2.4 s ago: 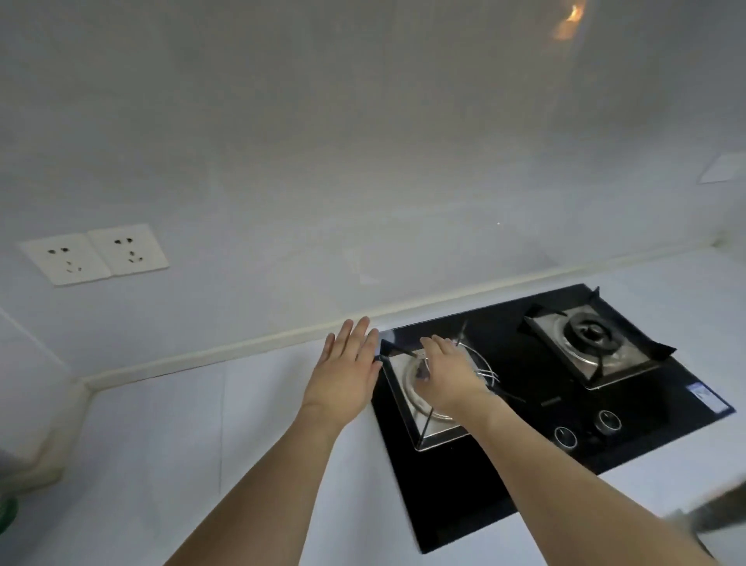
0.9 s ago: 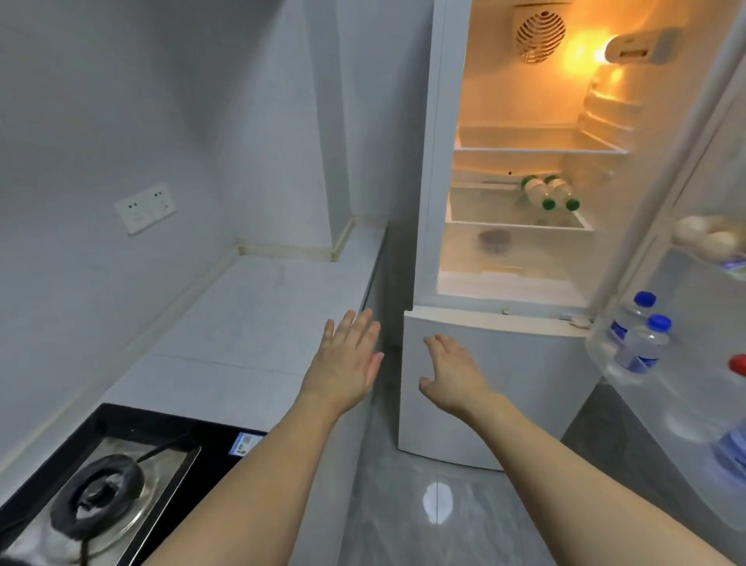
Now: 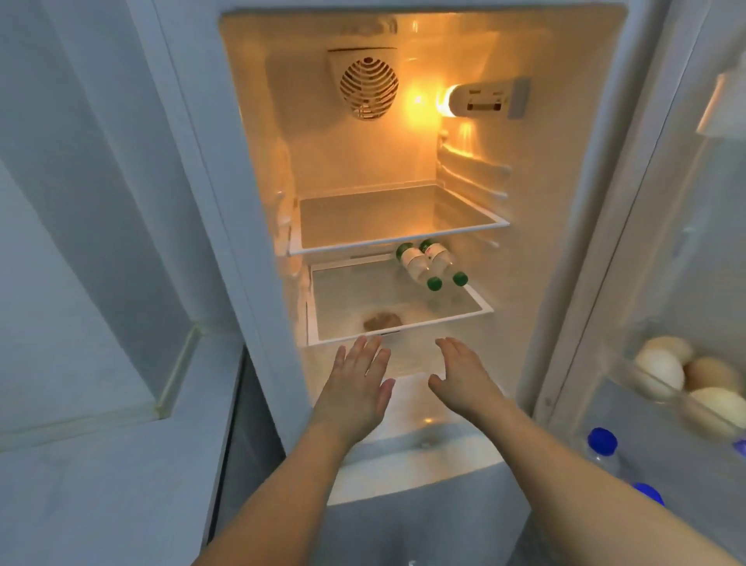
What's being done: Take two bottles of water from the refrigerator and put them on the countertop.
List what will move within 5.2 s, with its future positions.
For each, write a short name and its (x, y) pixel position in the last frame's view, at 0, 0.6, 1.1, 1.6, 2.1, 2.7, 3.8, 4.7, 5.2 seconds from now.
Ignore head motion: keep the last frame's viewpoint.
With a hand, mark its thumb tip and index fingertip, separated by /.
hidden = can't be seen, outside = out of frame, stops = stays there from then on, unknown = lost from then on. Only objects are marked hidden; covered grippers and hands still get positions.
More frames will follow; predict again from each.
green-capped water bottle: (417, 265) (417, 265) (417, 265) (406, 268) (388, 293) (376, 286) (153, 508) hidden hidden
green-capped water bottle: (443, 261) (443, 261) (443, 261) (448, 259) (448, 263) (446, 278) (278, 423) hidden hidden
left hand: (390, 378)/(385, 349) (399, 298)/(409, 272) (410, 274)/(433, 251) (415, 279)/(428, 265) (403, 314)/(398, 279) (379, 266)/(364, 261) (149, 436)/(141, 432) unknown
right hand: (431, 372)/(439, 337) (453, 286)/(464, 273) (449, 278)/(464, 263) (447, 271)/(466, 256) (461, 257)/(468, 256) (452, 238)/(455, 245) (249, 357)/(260, 366) unknown

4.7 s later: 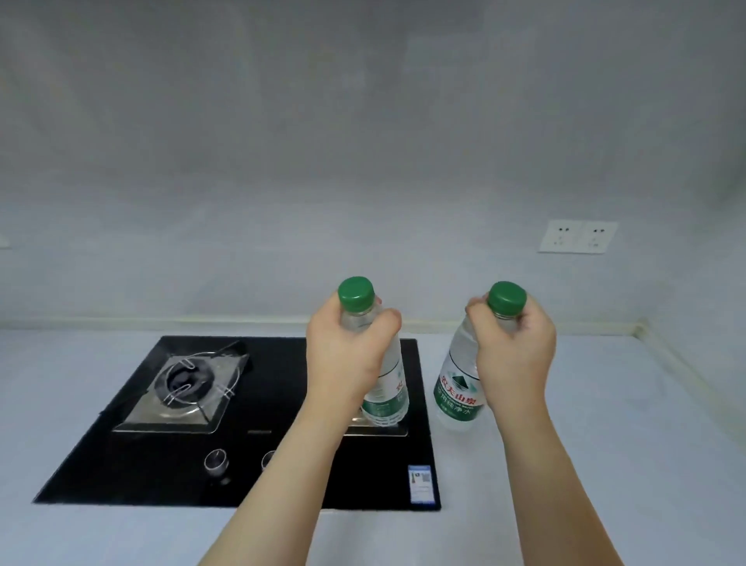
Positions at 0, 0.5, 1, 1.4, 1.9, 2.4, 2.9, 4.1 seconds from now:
green-capped water bottle: (377, 362) (99, 396) outside outside outside outside outside outside
green-capped water bottle: (472, 362) (242, 366) outside outside outside outside outside outside
left hand: (393, 311)/(384, 310) (120, 331)/(117, 329) outside outside outside outside outside outside
right hand: (472, 300)/(478, 309) (221, 299)/(233, 307) outside outside outside outside outside outside

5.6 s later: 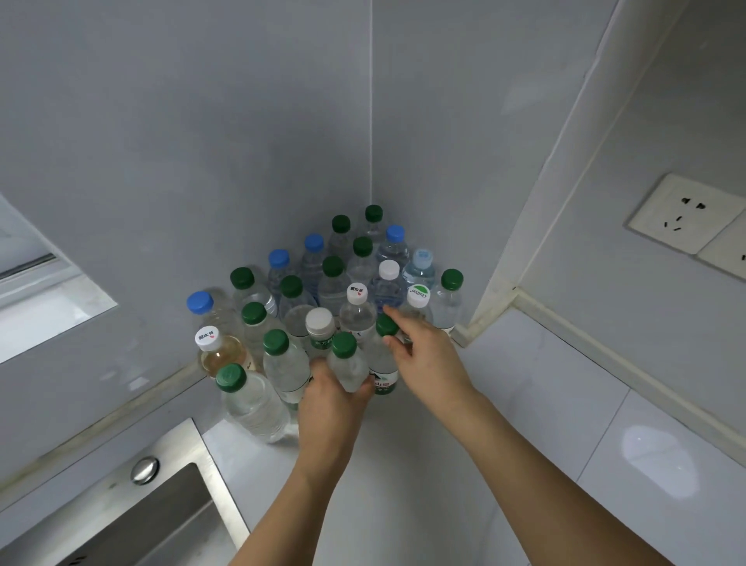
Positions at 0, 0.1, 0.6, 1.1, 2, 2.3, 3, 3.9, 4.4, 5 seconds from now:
left hand: (370, 373)/(334, 362) (372, 381)/(335, 373) (442, 417)/(397, 395) (635, 466)/(602, 403) unknown
right hand: (386, 335)/(385, 300) (387, 341)/(389, 299) (555, 417)/(564, 363) outside unknown

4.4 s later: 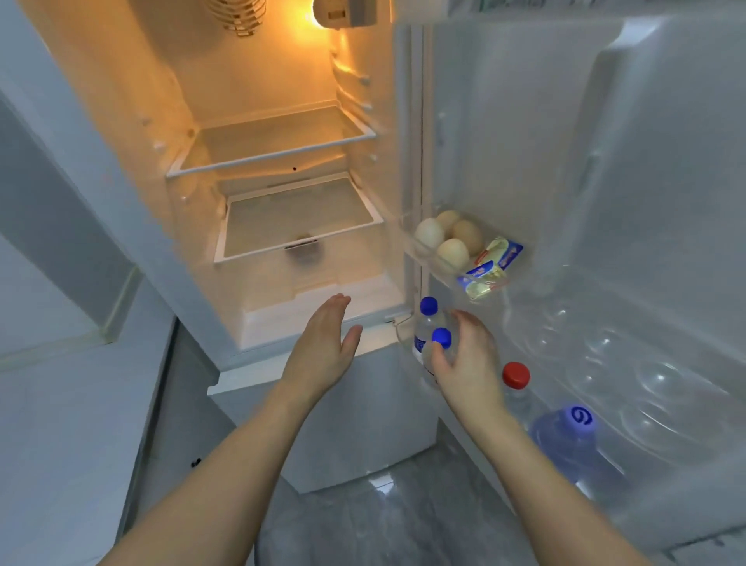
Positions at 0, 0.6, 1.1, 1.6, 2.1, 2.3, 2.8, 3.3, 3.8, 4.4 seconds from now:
small blue-capped water bottle: (427, 326) (427, 326) (427, 327) (410, 308) (272, 338) (206, 390) outside hidden hidden hidden
small blue-capped water bottle: (437, 352) (437, 353) (444, 357) (457, 338) (357, 325) (302, 353) (105, 540) outside hidden hidden
left hand: (355, 322)/(346, 294) (420, 305)/(420, 283) (428, 314)/(429, 301) (400, 301)/(396, 286) (249, 337)/(243, 321) (177, 393)/(168, 378) outside unknown
right hand: (437, 343)/(447, 317) (432, 342)/(434, 335) (436, 342)/(448, 337) (443, 320)/(453, 314) (336, 323)/(350, 298) (274, 356)/(285, 326) outside/(38, 549) unknown

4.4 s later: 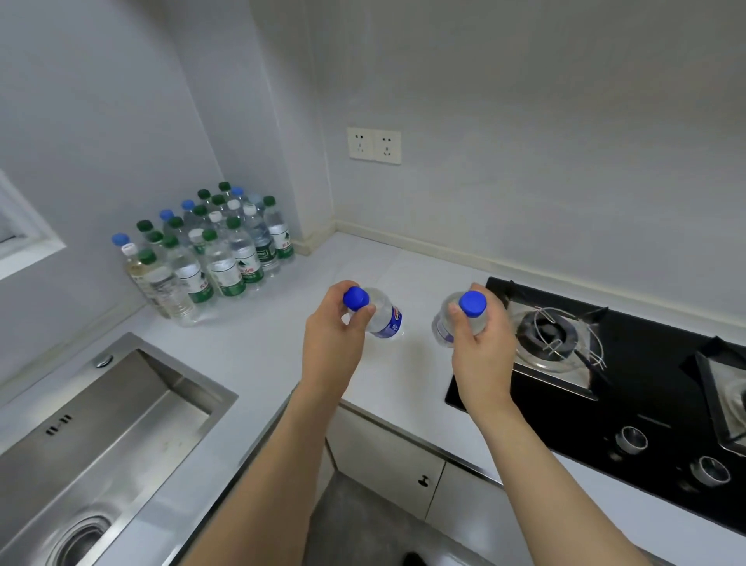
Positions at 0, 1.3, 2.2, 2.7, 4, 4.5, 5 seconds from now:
small blue-capped water bottle: (378, 313) (220, 245) (169, 277) (168, 281) (189, 275) hidden hidden
small blue-capped water bottle: (458, 319) (262, 224) (193, 269) (190, 273) (208, 264) hidden hidden
left hand: (367, 306)/(361, 289) (220, 248)/(212, 238) (179, 282)/(175, 274) (180, 286)/(176, 279) (322, 254)/(321, 238) (440, 269)/(450, 251) (617, 411)/(644, 380)
right hand: (455, 305)/(471, 284) (266, 230)/(269, 219) (200, 278)/(204, 269) (198, 281)/(201, 269) (352, 252)/(365, 236) (476, 294)/(496, 278) (672, 470)/(731, 461)

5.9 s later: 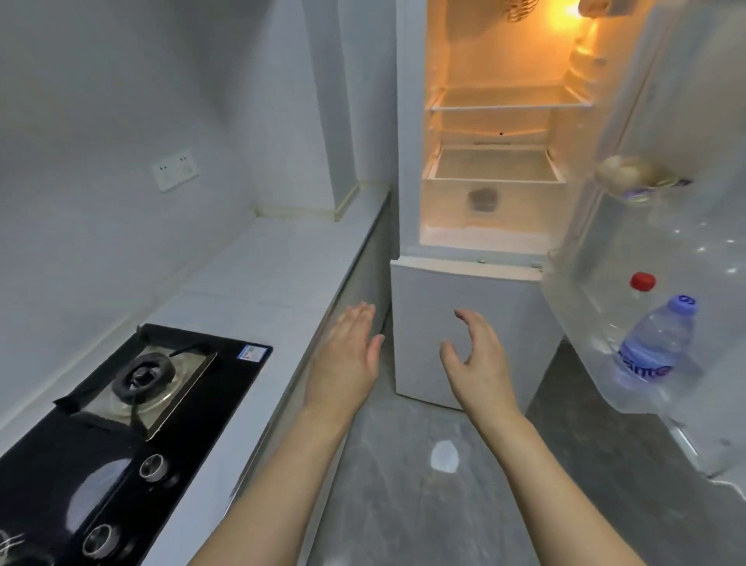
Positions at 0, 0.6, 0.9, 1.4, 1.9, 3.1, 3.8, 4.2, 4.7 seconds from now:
red-capped clear water bottle: (624, 313) (624, 313) (624, 313) (625, 312) (612, 291) (392, 241) (45, 432) outside hidden
purple-capped Ganten water bottle: (656, 342) (656, 342) (656, 342) (648, 341) (653, 326) (465, 224) (178, 359) outside outside
left hand: (376, 338)/(368, 308) (523, 253)/(520, 231) (598, 262)/(596, 241) (655, 290)/(652, 285) (627, 269)/(621, 264) (390, 222)/(387, 215) outside outside unknown
right hand: (447, 340)/(455, 310) (612, 277)/(624, 262) (665, 283)/(663, 301) (662, 302)/(661, 298) (654, 287)/(665, 285) (454, 205)/(458, 199) (137, 331)/(146, 322) outside unknown

